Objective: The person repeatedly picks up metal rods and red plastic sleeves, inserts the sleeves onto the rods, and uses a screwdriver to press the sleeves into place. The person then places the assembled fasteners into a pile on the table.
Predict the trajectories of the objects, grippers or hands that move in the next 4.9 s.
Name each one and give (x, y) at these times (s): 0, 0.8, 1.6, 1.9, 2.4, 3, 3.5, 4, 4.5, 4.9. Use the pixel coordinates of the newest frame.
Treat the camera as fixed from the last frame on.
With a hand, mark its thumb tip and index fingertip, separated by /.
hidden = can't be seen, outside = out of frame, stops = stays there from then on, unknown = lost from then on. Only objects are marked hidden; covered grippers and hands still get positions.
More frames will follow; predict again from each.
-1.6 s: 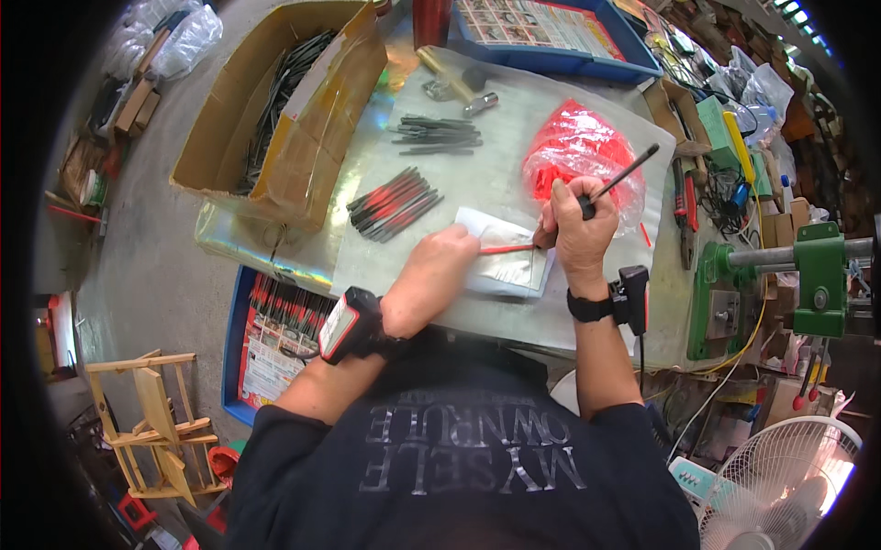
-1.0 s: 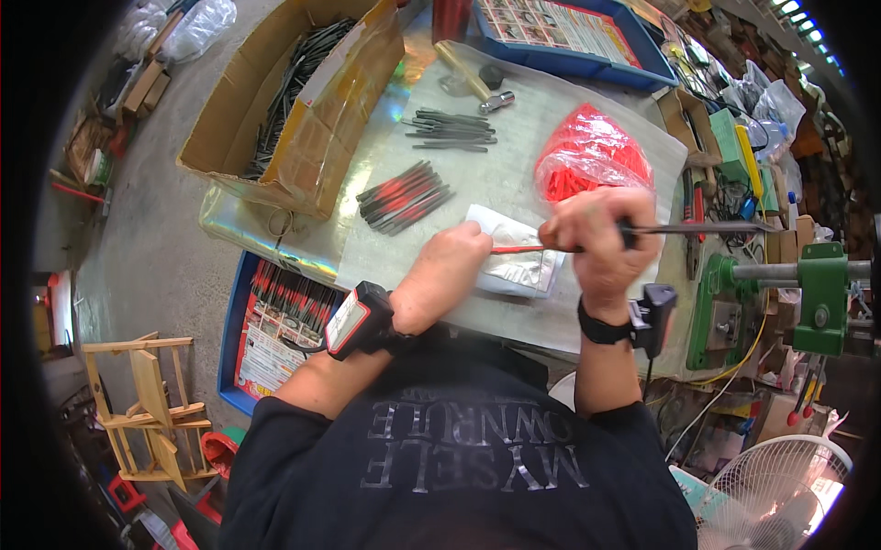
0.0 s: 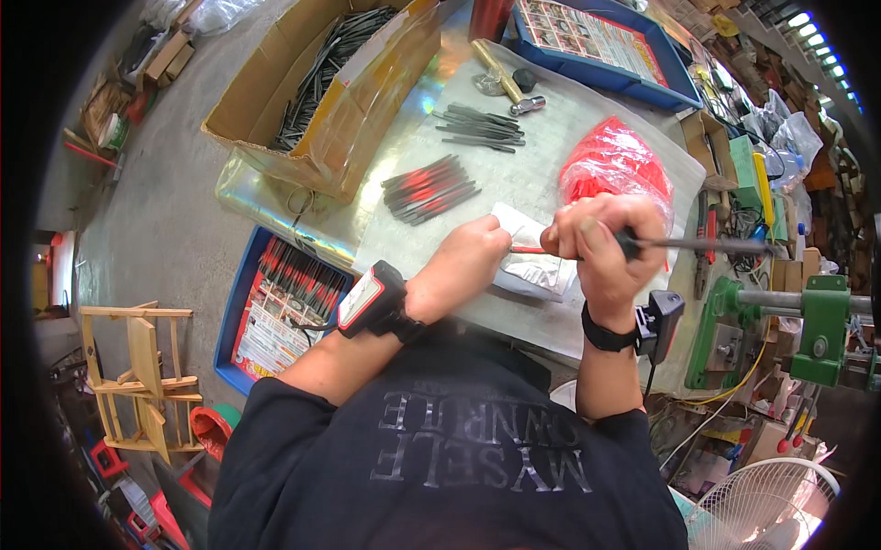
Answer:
screwdriver with orange and black handle: (632, 243) (609, 240) (639, 267) (638, 292) (636, 302) (629, 286) stops
dark rod with red sleeve: (520, 249) (521, 250) (420, 189) hidden hidden hidden hidden hidden hidden hidden
dark tapered rod: hidden hidden hidden hidden hidden (544, 259) (515, 227) (503, 220) (534, 217) (541, 238)
red plastic sleeve: hidden hidden hidden hidden hidden hidden hidden hidden (567, 248) (555, 262)
left hand: (501, 249)/(500, 250) (501, 249)/(507, 246) (401, 191)/(400, 189) (429, 155)/(430, 155) (454, 144)/(453, 144) (522, 257)/(524, 241) (525, 235)/(532, 236) (514, 235)/(520, 238) (523, 235)/(533, 214) (532, 260)/(540, 245)
right hand: (567, 224)/(586, 228) (549, 220)/(560, 220) (637, 256)/(636, 244) (639, 278)/(642, 269) (631, 290)/(641, 289) (572, 271)/(572, 259) (608, 225)/(609, 224) (602, 214)/(607, 216) (574, 256)/(575, 250) (558, 263)/(561, 256)

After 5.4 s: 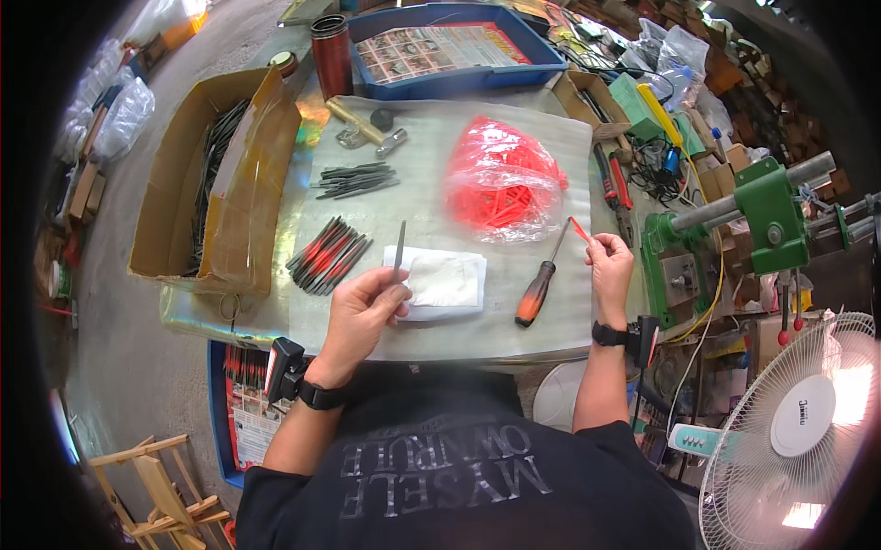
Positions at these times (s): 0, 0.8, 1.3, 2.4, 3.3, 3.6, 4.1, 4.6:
dark tapered rod: (396, 269) (403, 278) (403, 275) (421, 273) (423, 277) (425, 277) stops
left hand: (403, 288)/(407, 276) (407, 298)/(412, 287) (406, 297)/(411, 282) (433, 303)/(434, 262) unknown
right hand: (588, 240)/(587, 238) (484, 207)/(488, 202) (496, 219)/(500, 212) (426, 284)/(424, 286) (429, 288)/(421, 287) (428, 287)/(424, 290) (430, 288)/(423, 286) (430, 288)/(421, 280)

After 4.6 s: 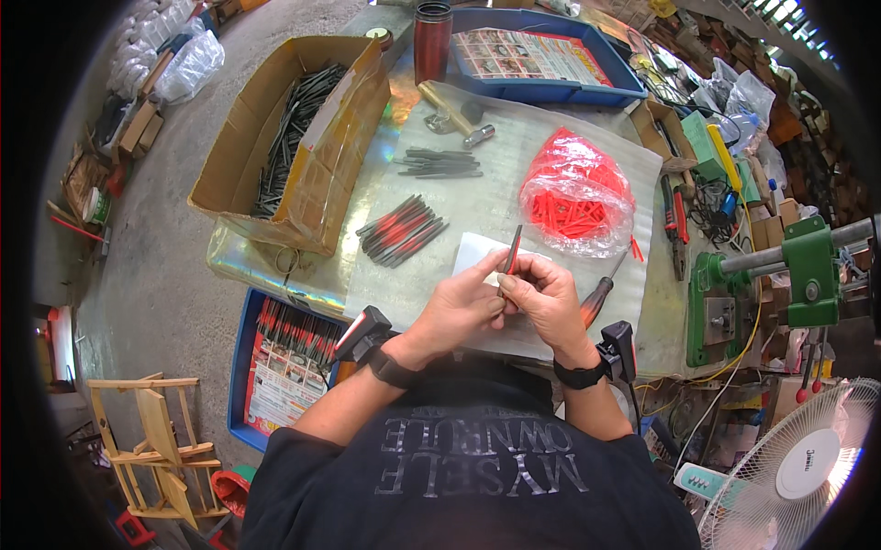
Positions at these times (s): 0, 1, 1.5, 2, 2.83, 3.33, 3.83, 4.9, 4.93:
screwdriver with orange and black handle: (604, 285) (610, 286) (610, 241) (606, 227) (604, 237) (551, 233) (544, 234) (608, 273) (610, 275)
dark tapered rod: (507, 268) (505, 265) (498, 268) (499, 269) (497, 269) (494, 270) (494, 270) (419, 231) (409, 230)
red plastic sleeve: (509, 263) (512, 263) (502, 267) (504, 268) (501, 269) (498, 269) (497, 269) (423, 230) (413, 228)
left hand: (505, 300)/(509, 254) (477, 273)/(481, 269) (469, 274)/(472, 274) (468, 276)/(472, 276) (470, 276)/(474, 276) (480, 273)/(479, 273) (480, 275)/(479, 273) (402, 250)/(405, 246) (391, 247)/(392, 244)
right hand: (505, 278)/(496, 270) (599, 292)/(617, 278) (596, 252)/(612, 219) (572, 210)/(580, 219) (542, 225)/(555, 232) (518, 230)/(529, 235) (507, 231)/(518, 233) (611, 259)/(609, 246) (614, 262)/(611, 250)

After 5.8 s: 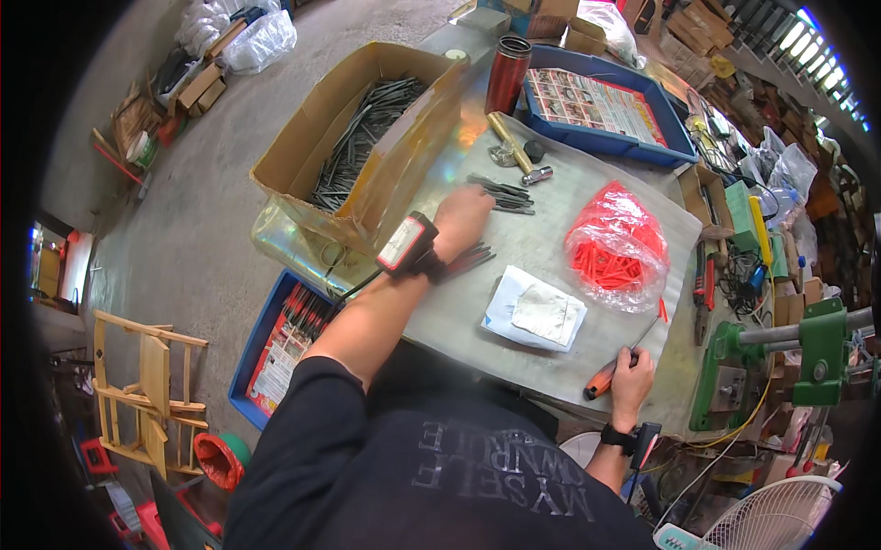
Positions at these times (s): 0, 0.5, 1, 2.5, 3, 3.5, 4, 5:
dark tapered rod: hidden hidden (520, 271) (511, 284) (527, 270) (534, 287) (538, 298) (547, 301)
left hand: (476, 211)/(484, 208) (484, 209)/(484, 209) (493, 272)/(502, 269) (515, 298)/(523, 289) (525, 295)/(534, 285) (537, 313)/(542, 299) (541, 323)/(549, 294) (545, 329)/(556, 294)
right hand: (625, 350)/(633, 351) (637, 349)/(642, 343) (601, 331)/(607, 314) (601, 274)/(605, 272) (573, 313)/(572, 303) (580, 302)/(586, 288) (550, 307)/(544, 303) (549, 313)/(543, 307)

